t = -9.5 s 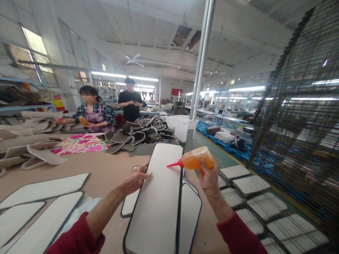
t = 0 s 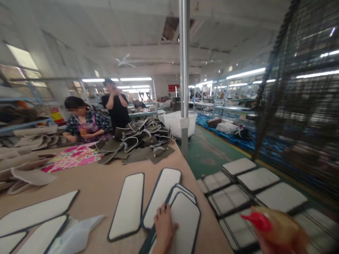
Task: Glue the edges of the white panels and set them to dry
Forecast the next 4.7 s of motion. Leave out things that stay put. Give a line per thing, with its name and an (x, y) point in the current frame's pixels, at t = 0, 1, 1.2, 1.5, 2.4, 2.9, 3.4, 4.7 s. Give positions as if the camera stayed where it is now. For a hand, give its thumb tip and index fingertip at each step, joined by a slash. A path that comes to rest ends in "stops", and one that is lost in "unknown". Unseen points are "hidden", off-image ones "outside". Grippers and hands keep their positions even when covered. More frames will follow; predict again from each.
orange glue bottle with red nozzle: (278, 229) (307, 227) (301, 221) (281, 203) (217, 155) (214, 160) (216, 168) (214, 181)
white panel with dark border: (179, 231) (174, 252) (174, 246) (175, 245) (109, 215) (95, 235) (90, 249) (97, 253)
left hand: (172, 228)/(168, 206) (176, 222)/(169, 208) (176, 220)/(171, 204) (177, 200)/(173, 197) (147, 186)/(154, 184) (140, 197)/(150, 192) (138, 199)/(144, 198) (135, 197)/(143, 197)
right hand: (288, 222)/(279, 212) (338, 229)/(303, 213) (327, 222)/(300, 209) (304, 203)/(281, 190) (230, 155)/(218, 134) (227, 163)/(219, 141) (229, 173)/(222, 147) (227, 187)/(219, 157)

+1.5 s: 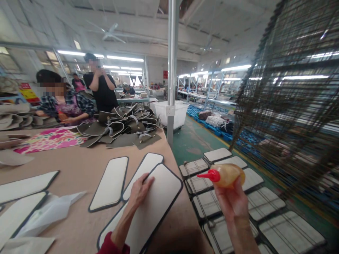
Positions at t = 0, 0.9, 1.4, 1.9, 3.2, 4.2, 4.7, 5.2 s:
orange glue bottle with red nozzle: (227, 176) (176, 134) (172, 137) (172, 144) (168, 153) (173, 161) (172, 161) (179, 159)
white panel with dark border: (146, 210) (78, 182) (63, 196) (58, 206) (65, 210) (79, 198) (83, 196) (89, 198)
left hand: (152, 177)/(150, 175) (116, 160)/(125, 160) (108, 168)/(120, 166) (106, 170)/(115, 171) (104, 168)/(114, 170) (111, 163)/(116, 166) (109, 161)/(115, 161) (109, 157)/(119, 154)
right hand: (241, 174)/(231, 167) (181, 132)/(181, 117) (177, 138)/(180, 122) (176, 146)/(182, 127) (171, 155)/(177, 136) (176, 162)/(178, 142) (177, 165)/(178, 145) (182, 163)/(188, 147)

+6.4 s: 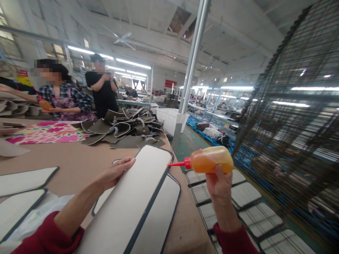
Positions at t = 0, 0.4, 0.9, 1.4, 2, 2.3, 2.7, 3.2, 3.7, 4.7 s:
orange glue bottle with red nozzle: (210, 160) (206, 162) (203, 164) (205, 162) (202, 167) (202, 169) (200, 172) (199, 176) (198, 180) (196, 186)
white panel with dark border: (129, 203) (129, 205) (129, 207) (130, 207) (131, 204) (133, 200) (135, 197) (137, 192) (137, 186) (132, 179)
left hand: (138, 162)/(135, 164) (138, 162)/(134, 164) (140, 159)/(136, 161) (142, 159)/(138, 162) (141, 157)/(138, 160) (141, 155)/(138, 158) (142, 152)/(139, 155) (142, 150)/(140, 152) (140, 148)/(140, 149) (129, 149)/(132, 148)
right hand: (216, 162)/(217, 152) (212, 164)/(212, 153) (209, 165)/(209, 154) (211, 163)/(212, 154) (209, 168)/(209, 156) (209, 171)/(209, 156) (208, 175)/(207, 159) (208, 179)/(204, 161) (206, 183)/(202, 164) (204, 189)/(199, 170)

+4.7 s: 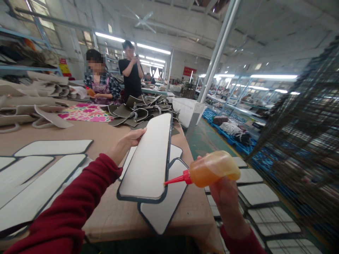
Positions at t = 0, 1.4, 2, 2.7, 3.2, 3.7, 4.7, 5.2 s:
orange glue bottle with red nozzle: (212, 169) (214, 176) (195, 176) (200, 180) (214, 184) (215, 186) (264, 165) (268, 172)
white panel with dark border: (150, 157) hidden hidden (187, 161) (199, 170) (190, 171) (176, 171) (166, 172)
right hand: (221, 172)/(217, 156) (219, 180)/(227, 168) (203, 176)/(209, 166) (211, 179)/(202, 173) (224, 182)/(214, 177) (227, 187)/(215, 180) (280, 169)/(274, 155) (286, 177)/(274, 157)

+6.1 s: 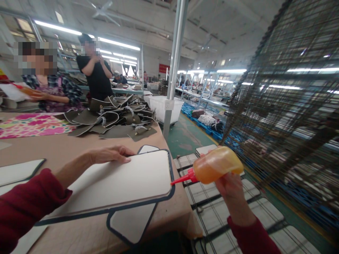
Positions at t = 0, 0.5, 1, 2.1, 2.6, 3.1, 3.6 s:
orange glue bottle with red nozzle: (216, 166) (217, 166) (217, 166) (211, 166) (208, 166) (206, 166) (205, 168)
white panel with dark border: (114, 183) (114, 188) (117, 190) (136, 189) (139, 187) (141, 188) (142, 190)
left hand: (131, 162)/(141, 162) (131, 163)/(140, 165) (132, 164)/(141, 164) (140, 168)/(146, 168) (142, 170)/(143, 170) (146, 165)/(144, 168) (149, 163)/(145, 166)
right hand: (226, 169)/(220, 149) (227, 172)/(223, 150) (224, 170)/(225, 155) (215, 168)/(222, 159) (212, 168)/(217, 158) (211, 169)/(215, 157) (210, 170)/(213, 159)

